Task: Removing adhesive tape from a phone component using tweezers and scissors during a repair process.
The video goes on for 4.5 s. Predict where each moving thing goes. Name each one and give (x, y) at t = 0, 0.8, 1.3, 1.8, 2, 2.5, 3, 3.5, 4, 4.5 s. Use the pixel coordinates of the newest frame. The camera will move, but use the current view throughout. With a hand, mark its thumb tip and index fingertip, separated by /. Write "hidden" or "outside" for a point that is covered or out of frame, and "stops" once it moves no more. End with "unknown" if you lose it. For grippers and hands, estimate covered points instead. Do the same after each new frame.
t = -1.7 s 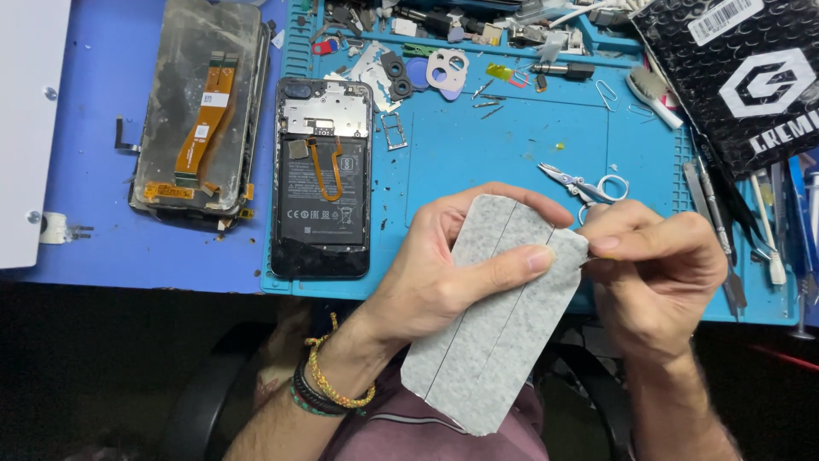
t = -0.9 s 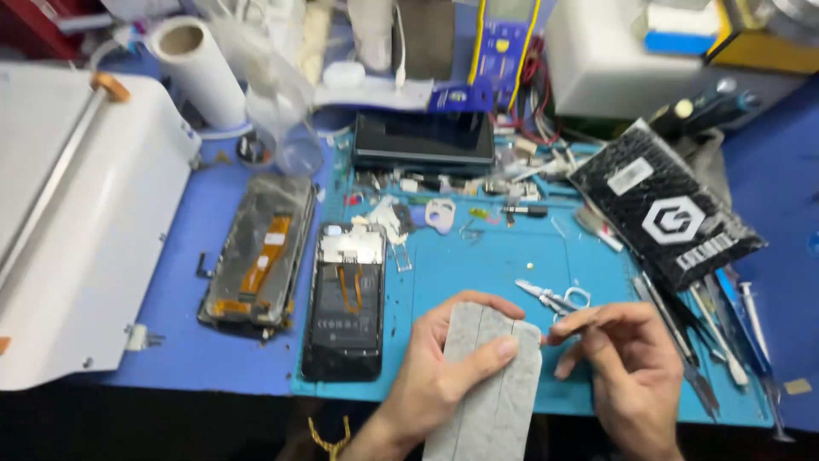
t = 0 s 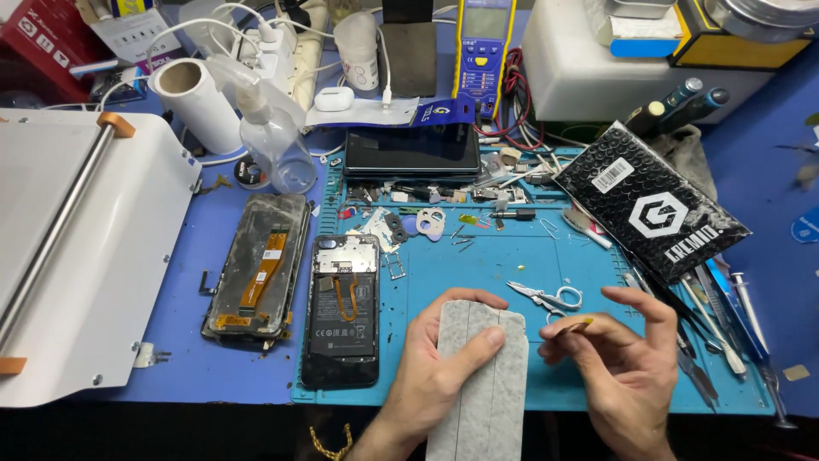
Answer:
razor blade with yellow tape: (571, 328) (557, 328) (559, 345) (562, 347) (559, 345) (560, 327) (559, 342) (567, 326) (553, 346) (569, 340)
left hand: (500, 332)/(504, 311) (516, 339)/(519, 304) (507, 338)/(518, 303) (506, 343)/(517, 301) (500, 343)/(514, 299) (498, 333)/(508, 297) (496, 336)/(511, 298) (493, 330)/(506, 293) (491, 335)/(509, 297) (506, 340)/(512, 298)
right hand: (567, 334)/(607, 295) (557, 323)/(570, 322) (554, 341)/(562, 337) (556, 344)/(563, 343) (553, 347)/(561, 343) (550, 327)/(567, 323) (547, 345)/(559, 341) (554, 326)/(568, 326) (537, 354)/(547, 348) (570, 339)/(579, 331)

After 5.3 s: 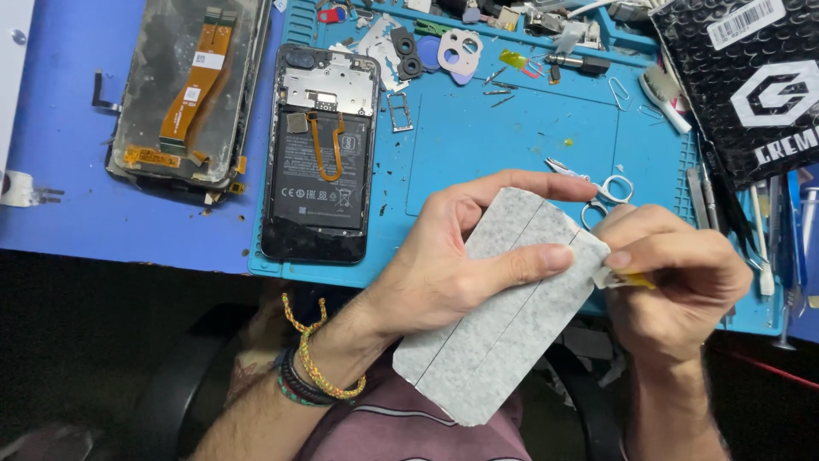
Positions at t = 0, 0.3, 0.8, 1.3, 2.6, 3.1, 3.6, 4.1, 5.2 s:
phone panel covered in grey adhesive sheet: (502, 306) (502, 305) (504, 301) (503, 301) (510, 282) (517, 282) stops
razor blade with yellow tape: (622, 278) (651, 260) (612, 258) (632, 268) (626, 209) (626, 229) (626, 249) (621, 228) (654, 201)
left hand: (571, 256)/(588, 198) (567, 252)/(589, 189) (568, 249)/(581, 190) (566, 249)/(583, 191) (547, 220)/(559, 161) (551, 216)/(558, 156) (554, 221)/(560, 157) (555, 220)/(556, 156) (560, 220)/(563, 160)
right hand: (611, 268)/(624, 266) (647, 256)/(658, 251) (617, 250)/(634, 249) (643, 249)/(653, 260) (624, 234)/(616, 226) (587, 232)/(577, 240) (592, 237)/(597, 252) (587, 251)/(616, 259) (632, 219)/(632, 203)

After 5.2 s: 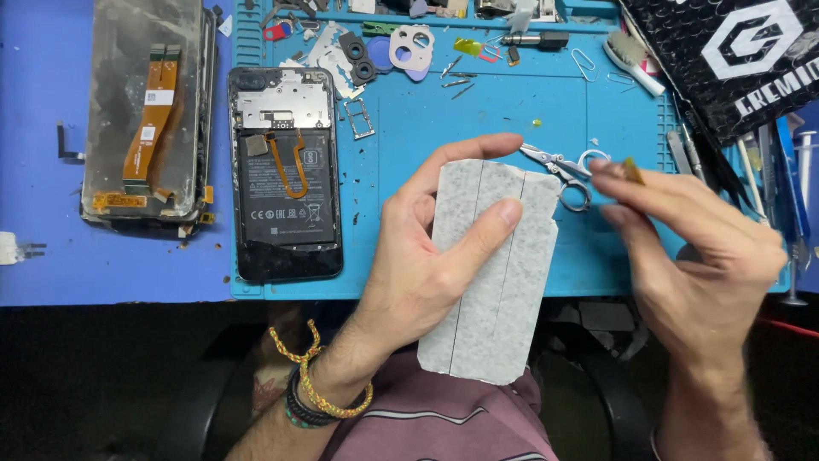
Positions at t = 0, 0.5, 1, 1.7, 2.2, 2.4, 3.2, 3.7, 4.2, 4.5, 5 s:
phone panel covered in grey adhesive sheet: (489, 271) (480, 278) (488, 276) (493, 268) (483, 268) (481, 267) (473, 267) (464, 275) (460, 278) (457, 280) (459, 285)
razor blade with yellow tape: (626, 172) (580, 181) (571, 200) (558, 229) (558, 229) (558, 229) hidden hidden hidden hidden hidden
metal scalpel: hidden hidden (787, 199) (787, 199) (718, 211) outside (576, 172) (515, 186) (497, 197) (490, 204) (521, 214)
left hand: (517, 208)/(517, 145) (541, 243)/(517, 145) (544, 236)/(509, 154) (534, 223)/(503, 158) (526, 223)/(496, 155) (523, 217)/(496, 150) (501, 208)/(493, 165) (493, 214)/(488, 166) (490, 218)/(491, 175) stops
right hand: (604, 194)/(600, 178) (563, 222)/(564, 202) (573, 224)/(566, 210) (706, 226)/(714, 211) (715, 230)/(717, 218) (759, 194)/(788, 165) (628, 175)/(620, 183) (591, 185)/(586, 197) (588, 193)/(588, 203) (587, 192)/(579, 206) (607, 192)/(599, 202)

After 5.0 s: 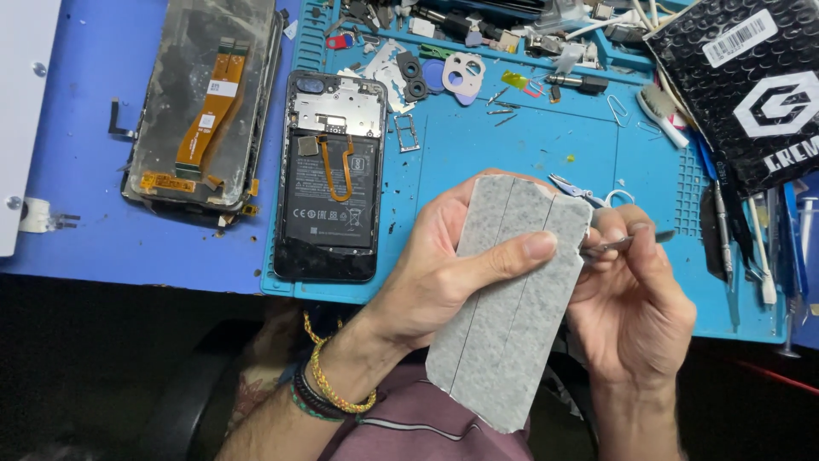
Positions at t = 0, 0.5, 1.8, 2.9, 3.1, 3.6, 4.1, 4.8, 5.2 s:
metal scalpel: (623, 243) (623, 242) (633, 250) (635, 254) (621, 263) (616, 259) (655, 261) (631, 263) (627, 269)
left hand: (547, 244)/(550, 204) (551, 247)/(548, 207) (555, 248)/(556, 204) (556, 250)/(557, 207) (556, 252)/(557, 208) (556, 257)/(560, 218) (555, 248)/(559, 205) (554, 243)/(555, 200) (556, 248)/(560, 207)
right hand: (642, 231)/(633, 239) (631, 235)/(627, 247) (652, 243)/(648, 247) (637, 237)/(633, 243) (631, 250)/(629, 257) (628, 249)/(630, 265) (683, 253)/(668, 260) (642, 255)/(644, 262) (633, 264)/(637, 262)

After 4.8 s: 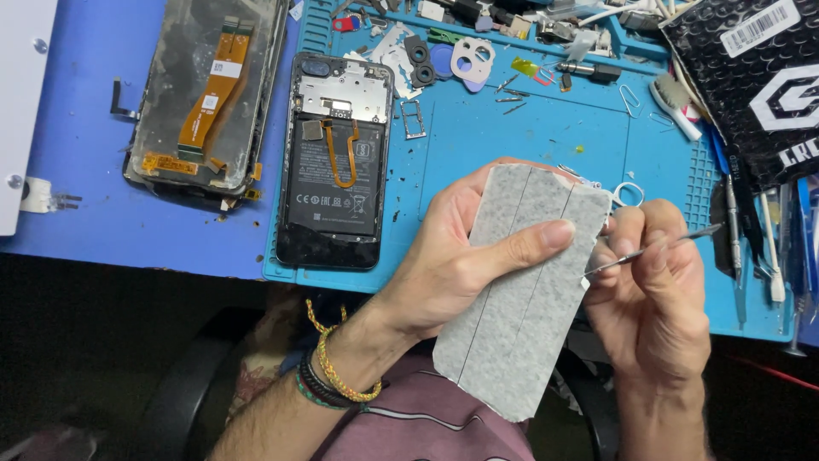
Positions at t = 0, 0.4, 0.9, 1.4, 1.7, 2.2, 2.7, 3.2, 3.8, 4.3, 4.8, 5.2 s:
phone panel covered in grey adhesive sheet: (521, 291) (520, 292) (517, 289) (510, 283) (521, 285) (510, 286) (512, 287) (499, 280) (491, 255) (579, 202) (547, 194) (559, 206)
metal scalpel: (651, 251) (643, 258) (638, 252) (638, 271) (643, 251) (621, 272) (619, 278) (617, 314) (635, 403) (619, 377) (763, 267) (695, 246)
curled white trimmed strip: (585, 283) (582, 303) (579, 292) (573, 299) (584, 299) (573, 341) (574, 346) (555, 373) (573, 326) (659, 306) (615, 271) (598, 283)
left hand: (564, 233)/(565, 190) (566, 238)/(571, 197) (557, 228)/(560, 186) (545, 215)/(548, 176) (561, 224)/(558, 182) (545, 222)/(550, 183) (546, 222)/(552, 180) (522, 207)/(544, 169) (487, 196)/(475, 139) (603, 255)/(559, 194) (547, 205)/(529, 167) (562, 214)/(557, 164)
right hand: (653, 249)/(654, 256) (643, 258)/(647, 256) (657, 246)/(639, 247) (634, 275)/(638, 280) (655, 249)/(653, 256) (617, 278)/(623, 277) (623, 269)/(627, 272) (594, 330)/(610, 319) (614, 408)/(577, 376) (581, 321)/(571, 325) (759, 284)/(770, 255) (721, 253)/(700, 245)

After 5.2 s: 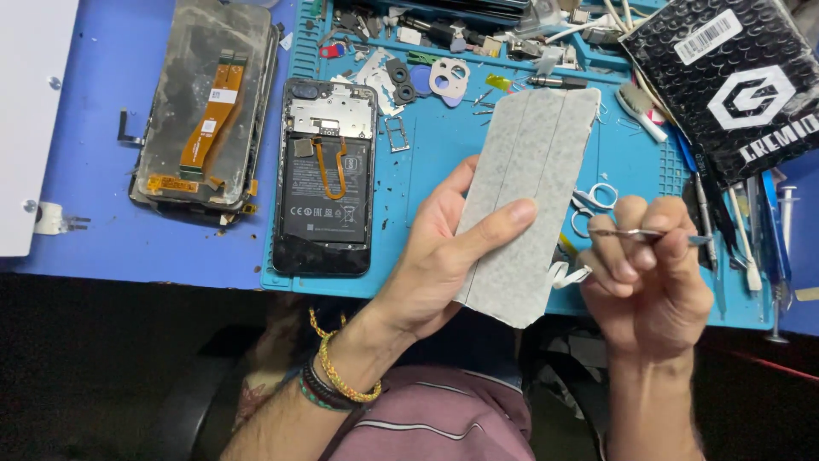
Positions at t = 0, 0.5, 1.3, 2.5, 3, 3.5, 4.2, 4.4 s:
phone panel covered in grey adhesive sheet: (527, 206) (529, 209) (512, 197) (502, 192) (512, 198) (490, 179) (506, 189) (468, 172)
metal scalpel: (650, 236) (620, 225) (602, 240) (624, 249) (596, 261) (684, 249) (583, 293) (642, 293)
curled white trimmed strip: (567, 275) (570, 280) (555, 287) (550, 315) (545, 338) (530, 315) (555, 330) (579, 330)
left hand: (527, 211)/(525, 168) (531, 216)/(522, 173) (510, 197)/(504, 166) (505, 198)/(496, 169) (511, 204)/(502, 165) (508, 195)/(474, 160) (527, 205)/(474, 157) (489, 183)/(440, 146)
right hand: (673, 240)/(655, 234) (647, 210)/(619, 225) (621, 221)/(599, 240) (655, 231)/(625, 248) (604, 243)/(591, 269) (636, 249)/(602, 237) (555, 295)/(569, 318) (600, 295)/(593, 312)

